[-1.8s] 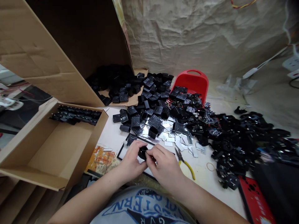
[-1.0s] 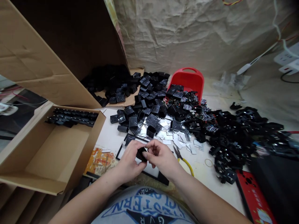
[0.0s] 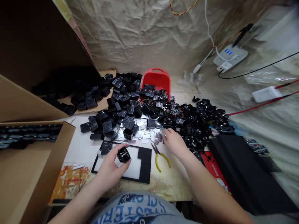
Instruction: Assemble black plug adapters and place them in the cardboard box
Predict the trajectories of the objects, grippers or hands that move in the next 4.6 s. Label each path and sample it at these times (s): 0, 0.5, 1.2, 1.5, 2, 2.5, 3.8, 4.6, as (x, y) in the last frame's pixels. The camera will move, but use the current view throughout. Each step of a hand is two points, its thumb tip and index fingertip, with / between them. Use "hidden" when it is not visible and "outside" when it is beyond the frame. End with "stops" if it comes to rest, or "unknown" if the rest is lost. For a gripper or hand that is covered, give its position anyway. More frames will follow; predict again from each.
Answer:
black adapter housing: (123, 155) (126, 155) (122, 164) (123, 157) (123, 161) (120, 162) (116, 169) (122, 163)
small circuit board: hidden hidden hidden hidden (165, 125) (133, 147) (127, 156) (132, 156)
black plug cap: hidden hidden (128, 153) hidden hidden hidden (132, 148) (132, 148)
left hand: (128, 158)/(127, 145) (132, 158)/(130, 146) (129, 152)/(130, 156) (133, 155)/(128, 147) (133, 152)/(130, 159) (130, 152)/(131, 151) (128, 163)/(129, 159) (126, 170)/(125, 152)
right hand: (163, 135)/(159, 133) (172, 132)/(170, 131) (134, 159)/(132, 156) (159, 134)/(156, 132) (170, 123)/(170, 124) (139, 144)/(138, 146) (130, 157)/(136, 157) (138, 152)/(141, 156)

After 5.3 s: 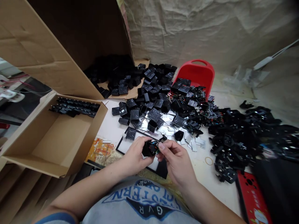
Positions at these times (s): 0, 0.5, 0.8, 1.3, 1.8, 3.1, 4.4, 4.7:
small circuit board: (154, 147) (152, 145) (150, 146) (145, 144) hidden hidden hidden hidden
black plug cap: (163, 138) (163, 138) (163, 138) (168, 137) (157, 146) (153, 154) hidden hidden
left hand: (151, 155)/(153, 142) (151, 154)/(152, 140) (149, 155)/(153, 142) (149, 150)/(150, 139) (154, 145)/(154, 144) (147, 161)/(155, 149) (98, 112)/(98, 104) (114, 111)/(118, 107)
right hand: (160, 144)/(161, 150) (157, 145)/(157, 151) (153, 146)/(153, 144) (162, 143)/(160, 134) (159, 146)/(159, 140) (157, 153)/(148, 145) unknown

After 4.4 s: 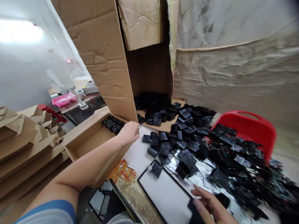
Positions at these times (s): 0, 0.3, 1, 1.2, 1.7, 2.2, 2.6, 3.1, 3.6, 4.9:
black adapter housing: (146, 139) (148, 136) (177, 180) (178, 191) (175, 190) (170, 192) (175, 192) (175, 194) (180, 194) (175, 195)
small metal plate: hidden hidden (248, 213) (200, 197) (202, 195) (192, 197) (189, 194) hidden hidden hidden
left hand: (135, 135)/(138, 128) (148, 138)/(152, 135) (179, 188)/(184, 173) (183, 200)/(192, 183) (182, 200)/(181, 180) (179, 200)/(177, 188) (177, 202)/(187, 186) (179, 202)/(190, 192) (188, 201)/(193, 187) (195, 187)/(193, 199)

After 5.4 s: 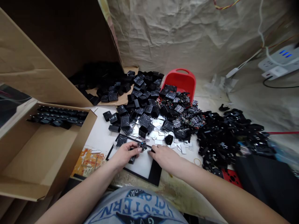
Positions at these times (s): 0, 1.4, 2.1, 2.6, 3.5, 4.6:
black adapter housing: (132, 157) (132, 159) (135, 157) (139, 156) (140, 161) (140, 158)
small circuit board: (142, 146) (145, 151) (151, 152) (145, 153) (142, 158) (143, 154)
left hand: (143, 149)/(140, 149) (146, 159)/(147, 156) (141, 160)/(137, 151) (142, 162)/(144, 148) (139, 164)/(145, 154) (138, 163)/(143, 152)
right hand: (156, 155)/(151, 155) (150, 152)/(146, 148) (156, 151)/(157, 155) (152, 149)/(153, 154) (145, 158)/(142, 148) (144, 154)/(145, 154)

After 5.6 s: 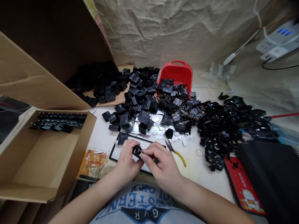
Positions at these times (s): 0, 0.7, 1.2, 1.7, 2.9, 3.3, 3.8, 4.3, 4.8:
black adapter housing: (137, 152) (138, 151) (137, 151) (136, 156) (129, 157) (129, 157) (135, 152) stops
small circuit board: (138, 151) (139, 148) (138, 148) (137, 153) (140, 146) (141, 148) (147, 146) (139, 149) (138, 149)
left hand: (140, 154)/(140, 147) (139, 156)/(140, 144) (138, 157)/(139, 145) (139, 159)/(140, 149) (140, 153)/(141, 149) (141, 154)/(142, 150) (141, 160)/(141, 140) (139, 157)/(141, 144) (139, 157)/(140, 144)
right hand: (144, 154)/(141, 155) (142, 145)/(143, 149) (139, 148)/(140, 148) (139, 154)/(137, 147) (147, 151)/(142, 150) (145, 151)/(142, 154) (152, 145)/(154, 149) (144, 147)/(146, 152) (142, 148)/(144, 154)

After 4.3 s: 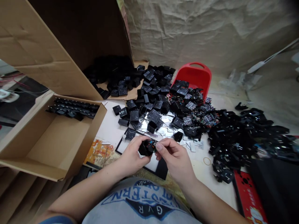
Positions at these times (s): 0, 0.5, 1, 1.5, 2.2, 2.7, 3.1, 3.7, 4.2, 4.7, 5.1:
black adapter housing: (145, 148) (145, 148) (149, 150) (149, 153) (152, 147) (147, 151) (147, 151) (151, 160) (113, 139) hidden hidden
black plug cap: (178, 136) (178, 136) (178, 136) (178, 136) (167, 136) (157, 150) (160, 150) (156, 160) (119, 138) hidden hidden
left hand: (147, 154)/(151, 141) (148, 154)/(151, 141) (147, 153)/(153, 143) (148, 157)/(156, 146) (162, 150)/(158, 141) (160, 162)/(153, 145) (151, 156)/(155, 144) (145, 167)/(156, 146) (113, 144)/(113, 128) (86, 119)/(86, 109) (115, 109)/(120, 109)
right hand: (157, 145)/(158, 150) (154, 145)/(154, 151) (155, 148)/(155, 150) (155, 151)/(152, 142) (169, 142)/(170, 142) (159, 145)/(153, 145) (162, 145)/(156, 143) (157, 162)/(150, 152) (140, 147)/(138, 131) (157, 148)/(156, 139) (180, 134)/(175, 133)

